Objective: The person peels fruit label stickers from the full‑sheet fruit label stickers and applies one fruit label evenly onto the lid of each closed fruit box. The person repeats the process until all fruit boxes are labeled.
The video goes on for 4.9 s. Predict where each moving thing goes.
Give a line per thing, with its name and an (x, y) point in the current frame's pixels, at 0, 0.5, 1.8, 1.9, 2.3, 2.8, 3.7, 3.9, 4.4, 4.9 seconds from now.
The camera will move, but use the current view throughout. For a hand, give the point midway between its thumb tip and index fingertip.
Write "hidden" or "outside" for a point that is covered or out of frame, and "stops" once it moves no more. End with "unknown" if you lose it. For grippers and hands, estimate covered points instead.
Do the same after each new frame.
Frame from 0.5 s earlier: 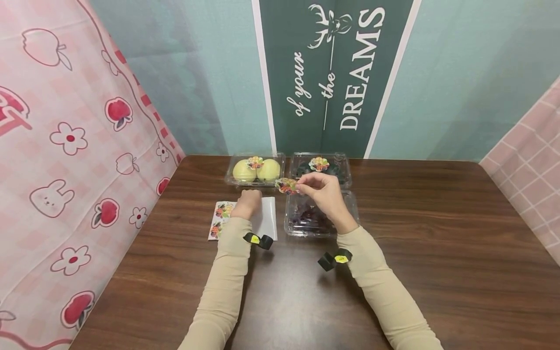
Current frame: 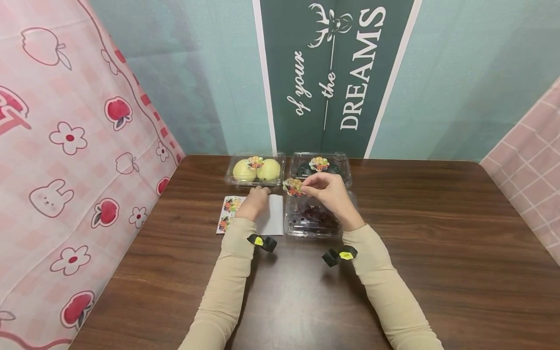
colorful fruit label sticker: (293, 187) (302, 186) (323, 199) (323, 200) (323, 202) (322, 204) stops
left hand: (272, 196) (274, 196) (293, 197) stops
right hand: (309, 188) (318, 186) (338, 193) (337, 193) (336, 196) (335, 197) (334, 199) stops

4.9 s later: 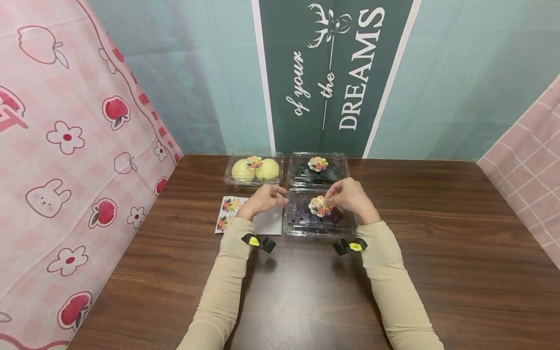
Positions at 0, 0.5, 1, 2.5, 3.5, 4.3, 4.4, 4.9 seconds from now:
right hand: (333, 202) (333, 203) (333, 202) (340, 195) (328, 191) (328, 205) (327, 205) (322, 200)

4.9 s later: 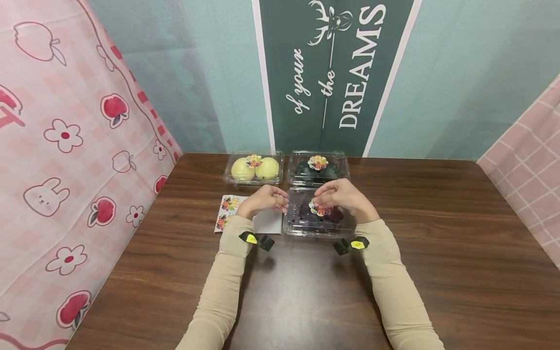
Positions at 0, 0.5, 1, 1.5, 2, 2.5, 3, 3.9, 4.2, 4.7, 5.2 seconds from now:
right hand: (322, 200) (321, 189) (323, 195) (318, 201) (316, 192) (319, 202) (332, 200) (336, 198) (340, 195) (357, 192) (366, 202)

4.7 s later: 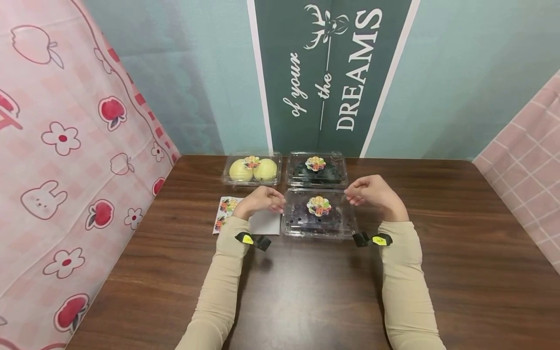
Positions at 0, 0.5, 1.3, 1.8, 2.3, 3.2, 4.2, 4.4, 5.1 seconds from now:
colorful fruit label sticker: (318, 206) (318, 206) (324, 208) (338, 209) (356, 209) (364, 209) (383, 206) (386, 205) (391, 202)
clear box of purple grapes: (318, 214) (318, 215) (324, 216) (338, 216) (355, 216) (363, 217) (381, 213) (384, 213) (389, 210)
left hand: (289, 202) (287, 205) (292, 206) (306, 208) (323, 208) (331, 216) (351, 213) (355, 213) (362, 218)
right hand: (353, 194) (363, 205) (366, 211) (379, 210) (396, 210) (407, 217) (424, 211) (429, 210) (441, 212)

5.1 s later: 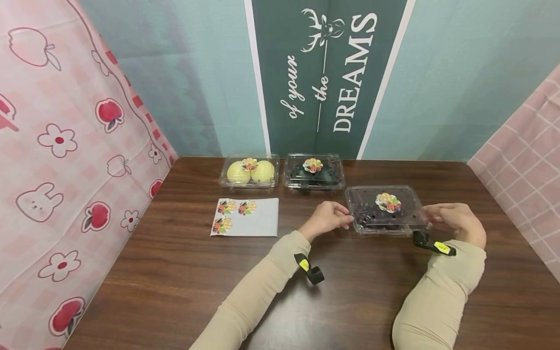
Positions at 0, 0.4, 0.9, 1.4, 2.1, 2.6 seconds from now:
colorful fruit label sticker: (388, 202) (390, 201) (390, 195) (389, 191) (389, 190) (386, 182)
clear box of purple grapes: (386, 210) (388, 209) (388, 203) (388, 199) (388, 198) (385, 189)
left hand: (359, 218) (362, 219) (362, 210) (362, 209) (366, 213) (364, 205)

